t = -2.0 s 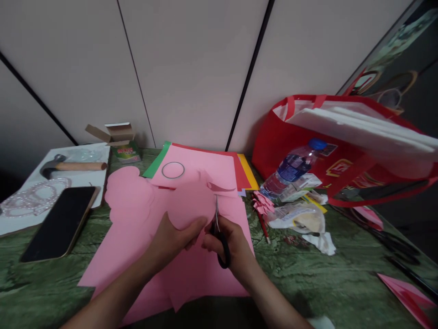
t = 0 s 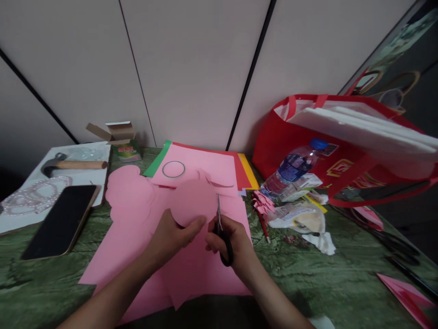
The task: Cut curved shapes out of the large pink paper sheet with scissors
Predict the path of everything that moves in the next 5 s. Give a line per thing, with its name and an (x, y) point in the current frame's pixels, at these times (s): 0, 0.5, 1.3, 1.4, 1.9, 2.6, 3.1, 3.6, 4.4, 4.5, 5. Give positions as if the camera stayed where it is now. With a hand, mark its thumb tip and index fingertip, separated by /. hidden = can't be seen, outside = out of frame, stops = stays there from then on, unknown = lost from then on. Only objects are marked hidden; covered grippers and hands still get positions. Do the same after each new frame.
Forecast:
black-handled scissors: (221, 232) (220, 232) (219, 231) (219, 231) (218, 228) (222, 225) (224, 224) (224, 228) (230, 221) (233, 220) (225, 223)
pink paper sheet with curved cuts: (197, 260) (195, 259) (192, 259) (193, 259) (192, 259) (193, 260) (199, 252) (199, 253) (196, 205) (199, 205) (191, 195)
round pink paper cutout: (194, 204) (195, 201) (195, 197) (196, 198) (196, 198) (196, 198) (129, 188) stops
left hand: (202, 220)/(191, 236) (201, 214)/(189, 237) (200, 207)/(194, 233) (201, 207)/(196, 233) (201, 209)/(196, 231) (200, 211)/(196, 234) (144, 182)/(147, 184) (198, 220)/(193, 197) (166, 186)/(164, 189) (162, 179)/(173, 185) (189, 200)/(190, 191)
right hand: (202, 234)/(211, 237) (201, 236)/(210, 237) (203, 231)/(209, 237) (203, 230)/(209, 237) (204, 224)/(210, 233) (206, 225)/(207, 220) (209, 219)/(210, 217) (204, 230)/(213, 211) (213, 218)/(224, 212) (217, 216)/(227, 212) (210, 221)/(216, 220)

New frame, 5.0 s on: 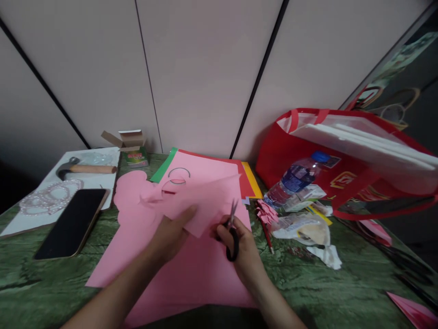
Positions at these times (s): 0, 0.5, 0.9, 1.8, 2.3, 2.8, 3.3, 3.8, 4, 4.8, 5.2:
black-handled scissors: (231, 230) (214, 246) (219, 244) (223, 243) (223, 242) (225, 241) stops
left hand: (197, 206)/(197, 197) (197, 208)/(198, 202) (202, 218)/(199, 228) (207, 220)/(207, 213) (209, 221)/(211, 232) (207, 222)/(208, 218) (209, 225)/(211, 232) (210, 225)/(211, 236) (211, 226)/(211, 238) (209, 228)/(204, 232) (208, 227)/(205, 230)
right hand: (217, 227)/(222, 227) (197, 253)/(199, 247) (202, 245)/(203, 244) (204, 248)/(212, 232) (205, 243)/(211, 234) (207, 242)/(213, 230) (207, 241)/(212, 232) (207, 240)/(211, 234) (207, 240)/(211, 233) (209, 240)/(216, 229) (207, 241)/(214, 230)

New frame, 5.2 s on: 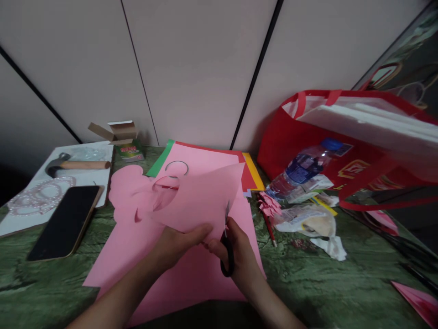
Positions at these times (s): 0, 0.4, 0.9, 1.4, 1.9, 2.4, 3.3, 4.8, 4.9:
left hand: (207, 225)/(203, 227) (207, 225)/(206, 229) (208, 225)/(211, 231) (206, 221)/(208, 211) (208, 221)/(208, 204) (206, 220)/(205, 206) (207, 221)/(212, 220) (204, 219)/(206, 221) (205, 219)/(206, 221)

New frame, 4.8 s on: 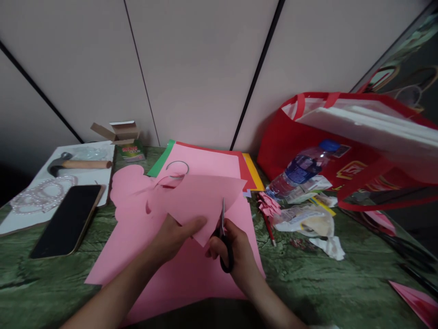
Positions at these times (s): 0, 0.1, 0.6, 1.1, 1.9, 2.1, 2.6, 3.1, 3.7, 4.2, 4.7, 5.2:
left hand: (205, 218)/(206, 220) (205, 218)/(207, 220) (205, 217)/(206, 215) (203, 214)/(201, 206) (200, 209)/(200, 203) (203, 213)/(203, 203) (206, 218)/(208, 205) (206, 217)/(209, 208) (205, 218)/(208, 211) (205, 218)/(206, 209) (202, 217)/(204, 209) (199, 217)/(200, 206)

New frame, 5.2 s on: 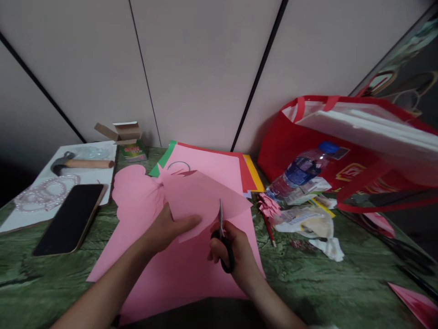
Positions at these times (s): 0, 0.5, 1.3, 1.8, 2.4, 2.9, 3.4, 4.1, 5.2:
left hand: (201, 216)/(202, 206) (198, 215)/(198, 204) (209, 209)/(209, 233) (214, 221)/(217, 227) (214, 219)/(214, 239) (215, 219)/(213, 245) (213, 217)/(216, 242) (210, 215)/(211, 242) (204, 210)/(208, 230)
right hand: (207, 241)/(213, 235) (206, 241)/(211, 235) (203, 241)/(208, 235) (205, 240)/(220, 245) (207, 236)/(215, 237) (208, 235)/(211, 242) (208, 237)/(213, 236) (209, 237)/(212, 234) (206, 248)/(207, 236)

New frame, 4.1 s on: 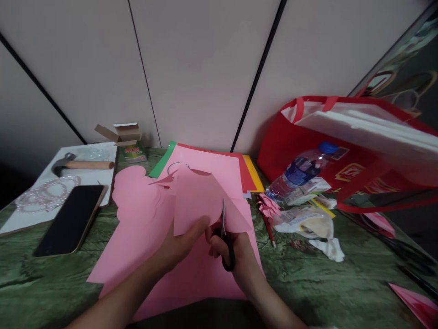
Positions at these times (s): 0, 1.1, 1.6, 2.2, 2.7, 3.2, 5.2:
pink paper sheet with curved cuts: (203, 200) (202, 198) (203, 198) (208, 201) (215, 201) stops
left hand: (209, 215)/(210, 243) (204, 210)/(208, 230) (205, 212)/(208, 229) (203, 211)/(198, 215) (210, 215)/(209, 220) (209, 216)/(206, 214) (205, 215)/(202, 224)
right hand: (209, 237)/(211, 235) (206, 248)/(207, 236) (207, 242)/(203, 226) (206, 239)/(207, 233) (211, 237)/(214, 237) stops

